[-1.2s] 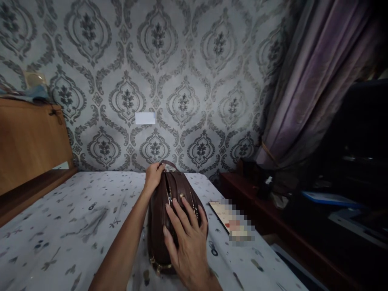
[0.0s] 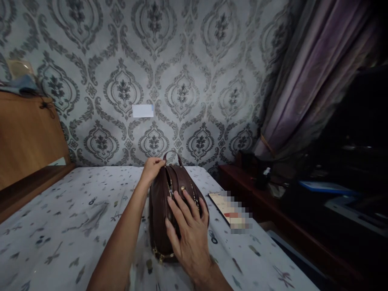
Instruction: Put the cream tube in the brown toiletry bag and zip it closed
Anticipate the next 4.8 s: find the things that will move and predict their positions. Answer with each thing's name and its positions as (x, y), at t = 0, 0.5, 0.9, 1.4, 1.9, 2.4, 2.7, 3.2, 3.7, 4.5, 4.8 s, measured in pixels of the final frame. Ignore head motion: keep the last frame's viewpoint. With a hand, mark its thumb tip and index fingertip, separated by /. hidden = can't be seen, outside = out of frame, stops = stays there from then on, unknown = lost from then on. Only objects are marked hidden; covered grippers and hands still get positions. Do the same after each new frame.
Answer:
brown leather toiletry bag: (173, 212) (174, 211) (174, 211) (174, 212) (175, 212) (175, 212) (178, 213) (179, 213) (182, 217) stops
left hand: (166, 160)/(163, 167) (169, 162)/(164, 168) (169, 162)/(163, 168) (171, 166)/(164, 171) (172, 170)/(161, 173) (174, 170)/(164, 175) (174, 167)/(168, 176) (172, 173)/(170, 175) (190, 187)/(193, 182) (195, 200)/(199, 195) (195, 200)/(198, 194)
right hand: (173, 216)/(166, 198) (173, 216)/(166, 198) (172, 217)/(166, 198) (172, 217)/(167, 198) (172, 217)/(167, 198) (171, 217)/(166, 199) (193, 194)/(186, 180) (179, 165)/(177, 165) (182, 164)/(182, 165) stops

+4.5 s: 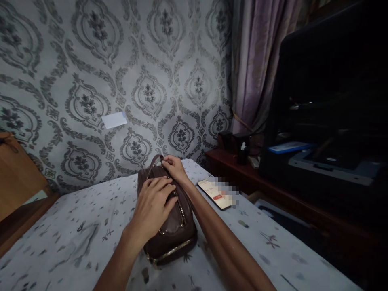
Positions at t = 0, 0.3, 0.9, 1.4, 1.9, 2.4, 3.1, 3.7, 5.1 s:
right hand: (162, 162)/(162, 163) (161, 162)/(162, 163) (160, 162)/(162, 164) (160, 162)/(163, 164) (161, 166)/(163, 166) (162, 165)/(164, 165) (161, 165)/(165, 168) (162, 168)/(166, 167) (164, 172)/(168, 170)

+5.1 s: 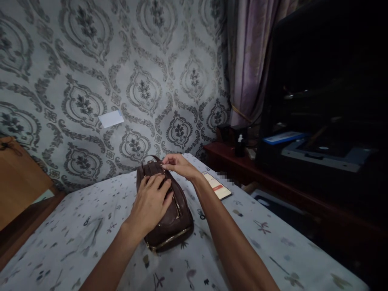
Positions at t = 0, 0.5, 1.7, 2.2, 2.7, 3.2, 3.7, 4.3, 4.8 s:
left hand: (170, 190)/(171, 182) (169, 190)/(171, 183) (168, 190)/(171, 184) (166, 190)/(169, 187) (165, 190)/(170, 186) (161, 188)/(166, 188) (154, 187)/(160, 184) (142, 173)/(142, 175) (143, 172)/(142, 176)
right hand: (159, 168)/(163, 165) (159, 169)/(164, 166) (158, 168)/(165, 167) (160, 167)/(163, 165) (160, 169)/(163, 167) (162, 172)/(165, 170) (163, 174)/(166, 173) (150, 209)/(145, 199) (155, 214)/(144, 203)

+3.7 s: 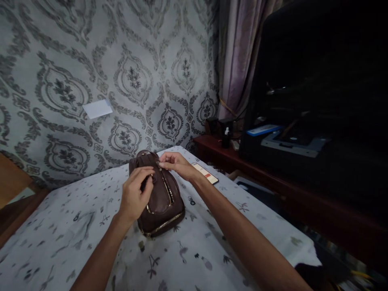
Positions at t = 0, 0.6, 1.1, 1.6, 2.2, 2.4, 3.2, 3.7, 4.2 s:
left hand: (149, 177)/(154, 175) (135, 165)/(136, 167) (136, 164)/(135, 168) (138, 182)/(136, 170) (135, 172)/(134, 164) (139, 165)/(139, 168) (136, 168)/(130, 178) (137, 169)/(130, 179) (139, 172)/(132, 182)
right hand: (157, 165)/(160, 164) (146, 198)/(141, 189) (150, 203)/(140, 193) (152, 202)/(140, 192) (147, 209)/(137, 194) (145, 213)/(136, 198) (148, 211)/(137, 198) (148, 209)/(137, 198) (149, 211)/(136, 202)

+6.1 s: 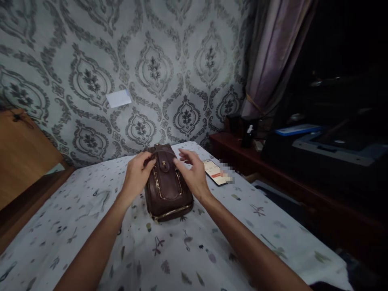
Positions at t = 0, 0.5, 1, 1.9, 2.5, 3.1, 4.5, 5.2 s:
left hand: (155, 159)/(155, 163) (155, 160)/(153, 164) (154, 163)/(152, 170) (154, 163)/(155, 161) (166, 185)/(171, 175) (172, 195)/(172, 178) (160, 185)/(162, 175) (157, 169)/(156, 173)
right hand: (177, 159)/(177, 155) (157, 193)/(148, 189) (159, 193)/(151, 189) (171, 177)/(168, 177) (177, 169)/(174, 168) (175, 167)/(174, 169) (175, 165)/(178, 171) (167, 175)/(169, 166)

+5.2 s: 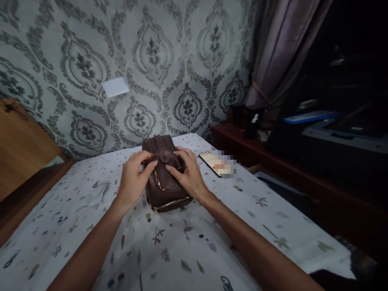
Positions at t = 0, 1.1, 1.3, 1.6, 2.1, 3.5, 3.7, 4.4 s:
left hand: (155, 160)/(155, 163) (151, 171)/(148, 173) (168, 196)/(172, 189) (165, 200)/(175, 189) (163, 200)/(174, 188) (152, 170)/(155, 168) (153, 172)/(155, 171) (155, 181)/(158, 180)
right hand: (167, 166)/(169, 157) (174, 161)/(174, 159) (179, 161)/(181, 164) (180, 164)/(182, 166) (180, 164)/(185, 169) (166, 186)/(160, 182) (159, 193)/(160, 183) (165, 187)/(161, 185)

